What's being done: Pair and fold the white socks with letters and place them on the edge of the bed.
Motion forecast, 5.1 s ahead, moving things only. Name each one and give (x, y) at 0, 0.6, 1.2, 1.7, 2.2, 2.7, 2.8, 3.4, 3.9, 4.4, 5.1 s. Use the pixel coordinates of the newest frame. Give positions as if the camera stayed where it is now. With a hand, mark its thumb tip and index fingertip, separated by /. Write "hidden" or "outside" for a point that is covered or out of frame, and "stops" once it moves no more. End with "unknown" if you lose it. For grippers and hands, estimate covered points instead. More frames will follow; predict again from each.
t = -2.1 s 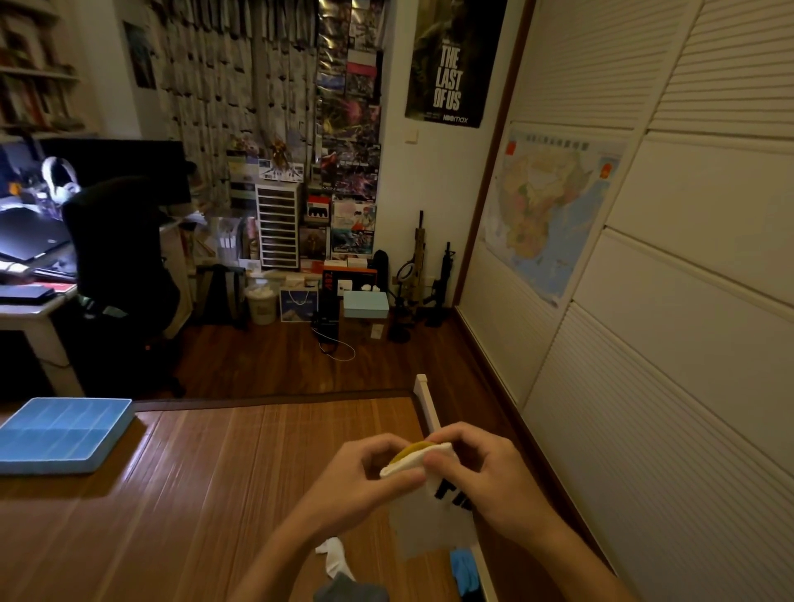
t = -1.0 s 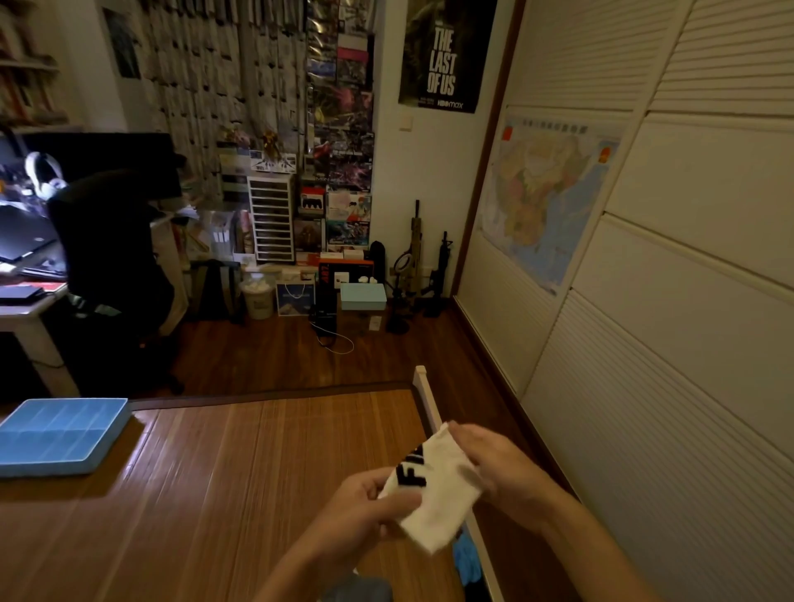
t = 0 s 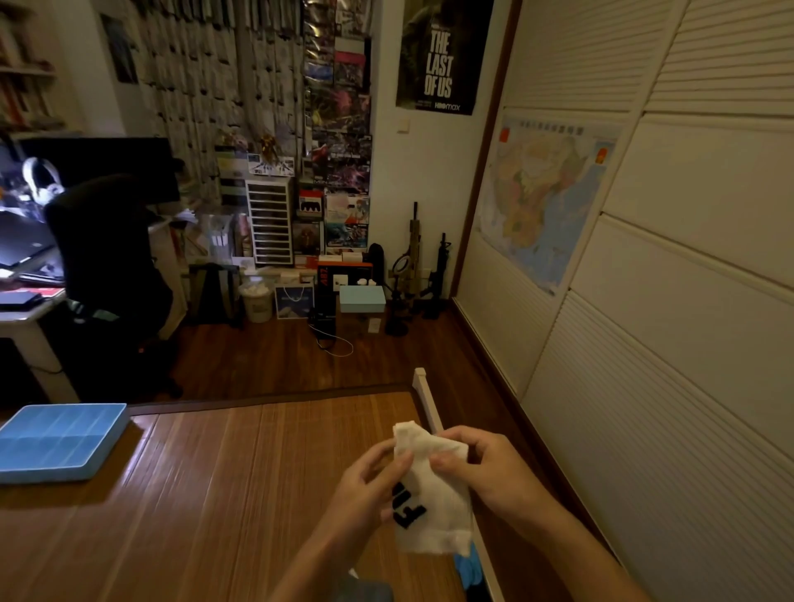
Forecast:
pair of white socks with black letters and yellow trim: (431, 492) (434, 499) (435, 498) (430, 507) (425, 508) (426, 508) (424, 506) (428, 500) (429, 485) (428, 513) (426, 495)
left hand: (409, 457)/(414, 443) (409, 445)/(415, 434) (422, 472)/(428, 444) (424, 477)/(435, 454) (422, 472)/(438, 447) (414, 457)/(429, 445) (414, 460)/(428, 446) (423, 483)/(439, 459) (420, 491)/(439, 445) (426, 508)/(441, 482) (429, 506)/(437, 472)
right hand: (431, 449)/(425, 440) (442, 445)/(428, 433) (439, 451)/(430, 439) (438, 464)/(424, 447) (444, 463)/(428, 440) (448, 469)/(430, 440) (446, 468)/(429, 437) (442, 482)/(426, 456) (439, 487)/(424, 454) (430, 500)/(421, 469) (433, 501)/(421, 461)

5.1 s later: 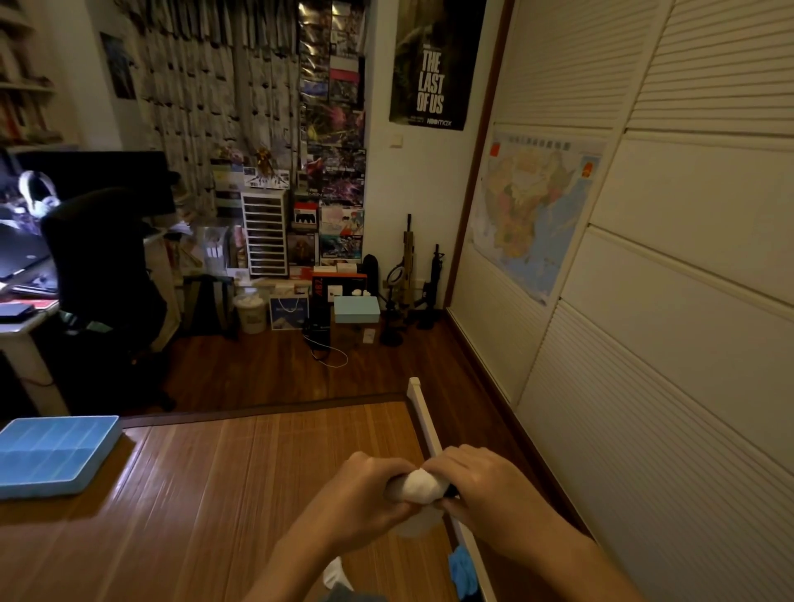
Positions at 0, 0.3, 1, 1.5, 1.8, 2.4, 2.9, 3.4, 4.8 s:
pair of white socks with black letters and yellow trim: (419, 496) (421, 491) (421, 492) (422, 494) (417, 494) (420, 495) (424, 512) (425, 487) (416, 461)
left hand: (422, 507)/(430, 474) (426, 508)/(432, 480) (427, 511)/(434, 478) (425, 503)/(433, 472) (420, 515)/(431, 483) (415, 497)/(422, 481) (430, 522)/(428, 499) (426, 510)/(411, 436) (400, 455)/(424, 455)
right hand: (426, 501)/(414, 464) (426, 512)/(418, 477) (429, 504)/(419, 473) (424, 491)/(410, 462) (416, 512)/(410, 485) (418, 508)/(408, 466) (412, 518)/(408, 502) (411, 513)/(415, 505) (405, 481)/(420, 433)

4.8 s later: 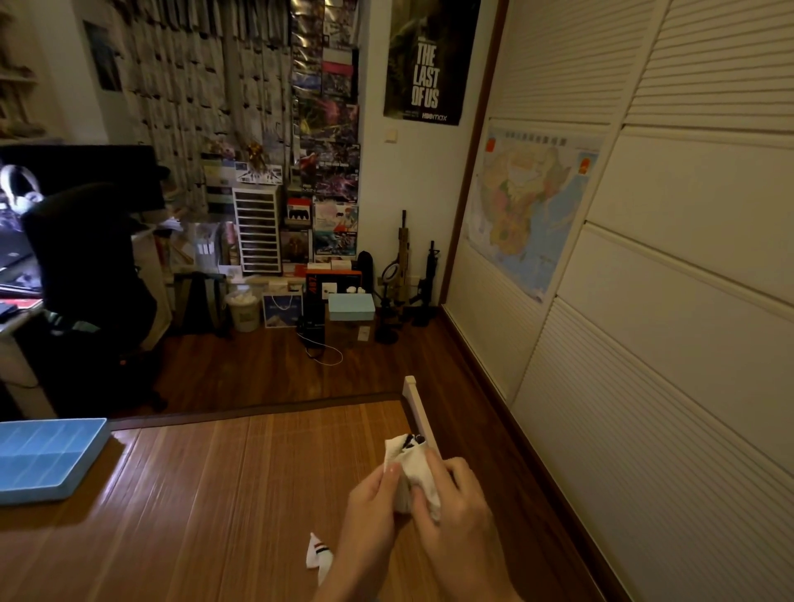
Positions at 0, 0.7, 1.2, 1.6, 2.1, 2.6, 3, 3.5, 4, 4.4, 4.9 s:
pair of white socks with black letters and yellow trim: (413, 472) (434, 474) (412, 460) (405, 463) (419, 476) (432, 502) (425, 514) (446, 496) (432, 511) (436, 500) (446, 515)
left hand: (396, 465)/(422, 464) (412, 476)/(434, 475) (414, 464)/(433, 476) (411, 458)/(419, 455) (399, 480)/(409, 472) (409, 458)/(408, 449) (426, 523)/(435, 439) (437, 491)/(443, 462) (434, 530)/(441, 505) (444, 511)/(441, 488) (468, 544)/(472, 504)
right hand: (402, 493)/(417, 442) (440, 461)/(435, 468) (426, 456)/(435, 424) (403, 468)/(419, 418) (431, 470)/(424, 462) (440, 485)/(425, 469) (415, 511)/(401, 459) (429, 523)/(411, 476) (426, 524)/(412, 486) (436, 520)/(429, 476) (442, 484)/(440, 478)

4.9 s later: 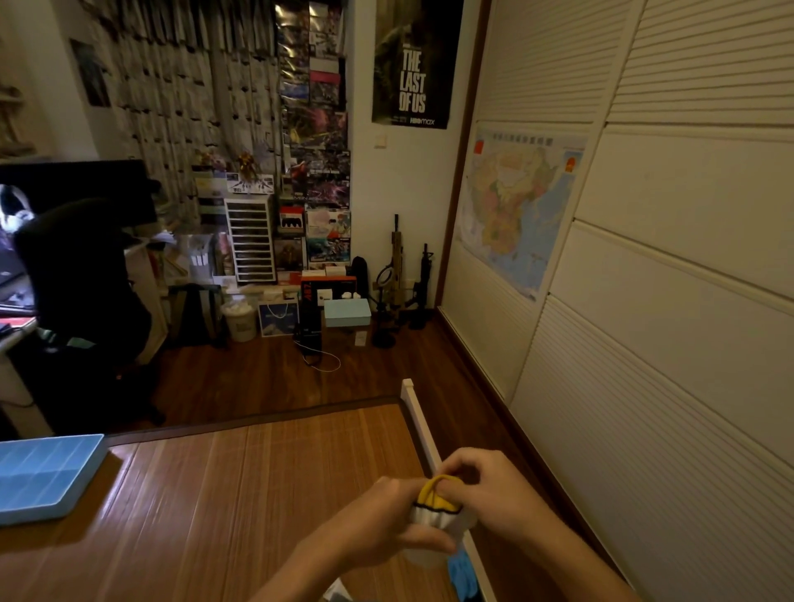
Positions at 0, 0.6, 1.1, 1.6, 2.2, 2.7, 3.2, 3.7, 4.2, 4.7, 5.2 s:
pair of white socks with black letters and yellow trim: (438, 513) (427, 523) (424, 524) (447, 508) (438, 527) (448, 600) outside outside outside outside outside
left hand: (459, 540)/(463, 500) (440, 497)/(438, 481) (430, 529)/(439, 485) (440, 516)/(443, 482) (431, 534)/(430, 514) (446, 600)/(437, 584) outside outside/(458, 576) outside outside outside
right hand: (433, 482)/(431, 477) (431, 497)/(421, 483) (425, 537)/(423, 508) (434, 535)/(423, 499) (437, 526)/(436, 513) outside/(441, 570) outside outside outside outside outside

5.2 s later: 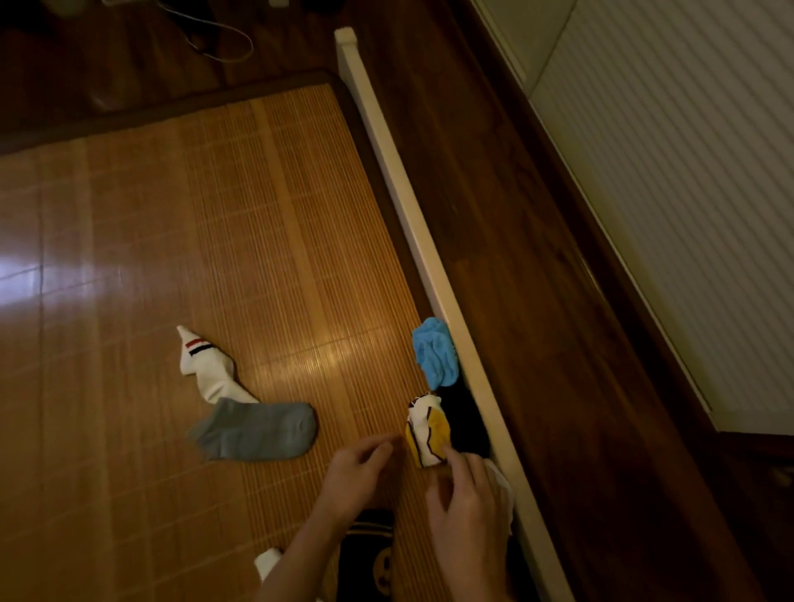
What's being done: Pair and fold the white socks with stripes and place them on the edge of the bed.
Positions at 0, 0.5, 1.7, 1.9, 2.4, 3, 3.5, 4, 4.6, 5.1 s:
white sock with red and navy stripes: (269, 566) (269, 566) outside outside outside (230, 497) (303, 451) (332, 437) (279, 440) (91, 522)
white sock with red and navy stripes: (211, 367) (211, 367) (211, 367) (211, 367) (211, 367) (211, 367) (209, 362) (210, 334) (199, 437) outside
left hand: (385, 444)/(399, 437) (264, 521)/(278, 509) outside outside (166, 600)/(185, 559) (203, 500)/(224, 481) (209, 378)/(214, 365) (178, 333)/(185, 316) (140, 440)/(149, 396) unknown
right hand: (428, 493)/(436, 458) (330, 525)/(328, 507) outside outside outside (208, 505)/(216, 486) (318, 426)/(314, 426) (348, 419)/(341, 418) (249, 431)/(225, 433) unknown

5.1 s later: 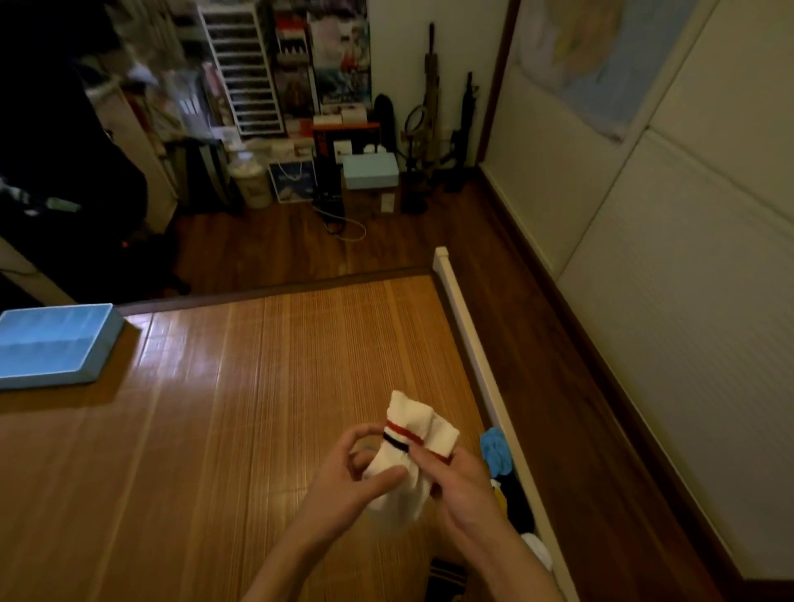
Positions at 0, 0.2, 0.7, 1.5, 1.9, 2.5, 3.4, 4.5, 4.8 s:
white sock with red and navy stripes: (438, 444) (438, 454) (474, 393) (404, 495) (463, 470) (608, 443) (584, 563) (388, 452) (413, 539)
white sock with red and navy stripes: (399, 462) (397, 467) (307, 399) (305, 362) (321, 326) (378, 386) (335, 390) (346, 314) (358, 312)
left hand: (407, 469)/(389, 431) (405, 467)/(386, 430) (291, 412)/(304, 377) (330, 397)/(397, 399) (351, 341)/(409, 347) (297, 321)/(342, 284) (177, 297)/(220, 281) (317, 360)/(395, 344) (316, 368)/(411, 342)
right hand: (404, 447)/(404, 431) (417, 437)/(413, 437) (498, 366)/(488, 363) (352, 364)/(404, 300) (469, 295)/(478, 280) (634, 262)/(595, 238) (442, 525)/(433, 460) (421, 355)/(420, 316) (362, 381)/(377, 355)

